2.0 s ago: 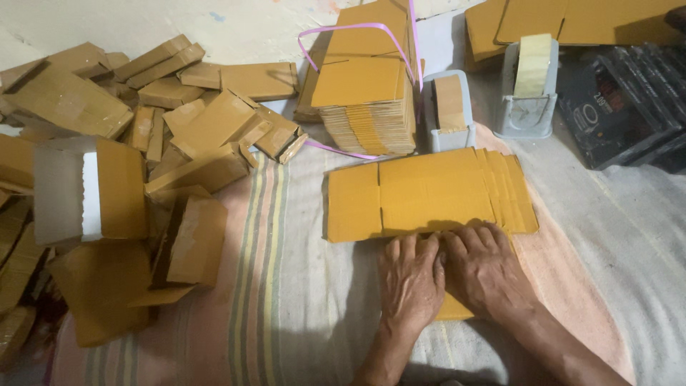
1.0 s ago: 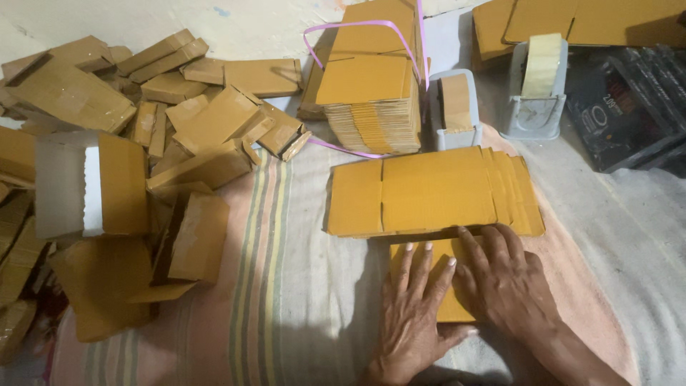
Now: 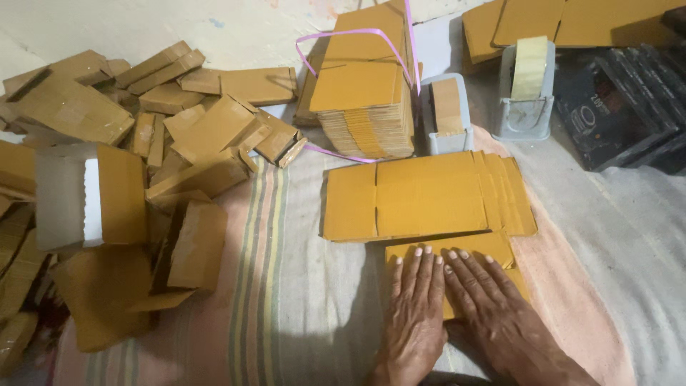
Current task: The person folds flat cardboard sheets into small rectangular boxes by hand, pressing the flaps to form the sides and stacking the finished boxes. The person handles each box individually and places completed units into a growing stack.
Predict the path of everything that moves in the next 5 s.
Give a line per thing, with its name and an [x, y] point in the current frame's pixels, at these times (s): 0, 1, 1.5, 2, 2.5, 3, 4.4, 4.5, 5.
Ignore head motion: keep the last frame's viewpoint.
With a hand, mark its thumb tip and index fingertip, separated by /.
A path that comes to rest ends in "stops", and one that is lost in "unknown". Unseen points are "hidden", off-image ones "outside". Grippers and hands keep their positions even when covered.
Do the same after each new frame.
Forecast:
yellow-brown cardboard box: [454, 278] [454, 277] [451, 278] [452, 278] [453, 280] [457, 278] [456, 288] [458, 289] [403, 297]
left hand: [440, 322]/[434, 260] [432, 302]/[411, 264] [432, 279]/[418, 244] [424, 284]/[411, 248] [428, 271]/[417, 240] [439, 275]/[388, 236] [397, 282]/[386, 264] [383, 284]/[386, 261] [346, 281]/[353, 275]
right hand: [453, 326]/[451, 267] [470, 309]/[475, 255] [455, 286]/[455, 241] [430, 281]/[430, 236] [457, 263]/[460, 229] [465, 271]/[487, 229] [498, 285]/[514, 249] [507, 285]/[523, 254] [504, 279]/[493, 265]

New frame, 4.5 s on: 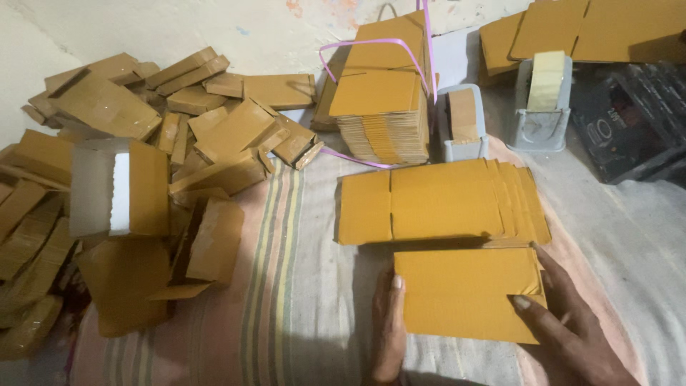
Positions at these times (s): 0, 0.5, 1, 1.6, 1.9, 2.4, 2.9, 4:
yellow-brown cardboard box: [468, 294] [413, 300] hidden hidden hidden hidden hidden hidden
yellow-brown cardboard box: [420, 203] [420, 203] [420, 203] [424, 203] [420, 216] [452, 276] [458, 298] [461, 271]
left hand: [394, 285]/[397, 264] [357, 282]/[364, 277] [169, 320]/[176, 260] [354, 215]/[338, 216] [345, 231]/[337, 222] [321, 275]/[356, 264] [375, 292]/[396, 255] [393, 239]/[384, 189]
right hand: [519, 291]/[535, 262] [515, 286]/[504, 272] [495, 279]/[491, 276] [471, 238]/[482, 217] [510, 246]/[515, 221] [553, 276]/[523, 253] [534, 292]/[524, 251] [501, 248]/[511, 214]

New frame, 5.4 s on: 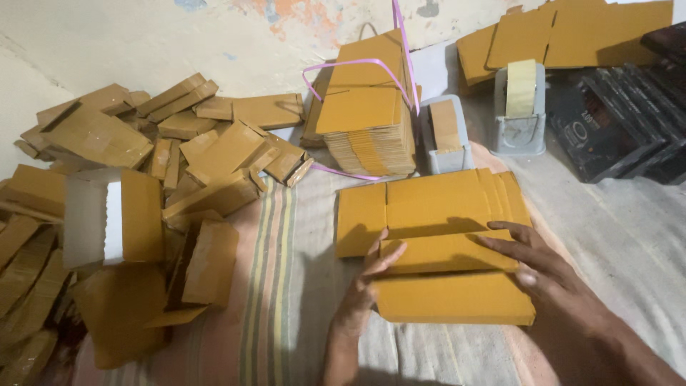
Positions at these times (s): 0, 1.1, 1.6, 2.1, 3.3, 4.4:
left hand: [369, 289]/[400, 252] [409, 261]/[374, 234] [410, 252]/[392, 224] [401, 237]/[391, 223] [473, 245]/[452, 214] [433, 250]/[415, 221]
right hand: [516, 264]/[490, 245] [418, 315]/[421, 233] [434, 304]/[439, 215] [479, 267]/[476, 220] [500, 262]/[495, 224] [502, 270]/[491, 230]

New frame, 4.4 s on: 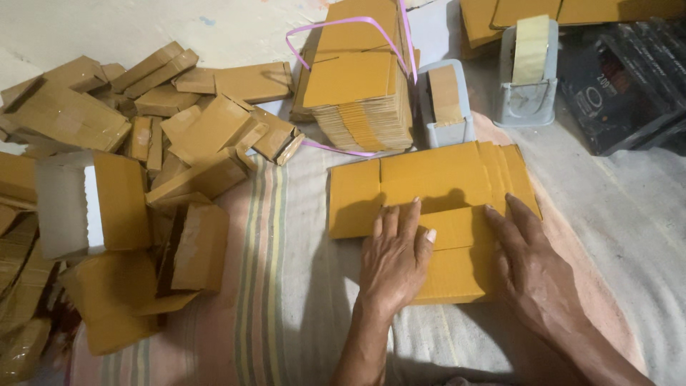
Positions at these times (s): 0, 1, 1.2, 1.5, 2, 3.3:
left hand: [430, 232]/[411, 201] [400, 228]/[395, 209] [404, 228]/[400, 214] [406, 225]/[403, 216] [408, 225]/[404, 218] [415, 233]/[409, 209]
right hand: [503, 252]/[493, 210] [411, 253]/[411, 213] [432, 232]/[447, 216] [441, 232]/[458, 219] [450, 229]/[462, 207] [449, 239]/[449, 201]

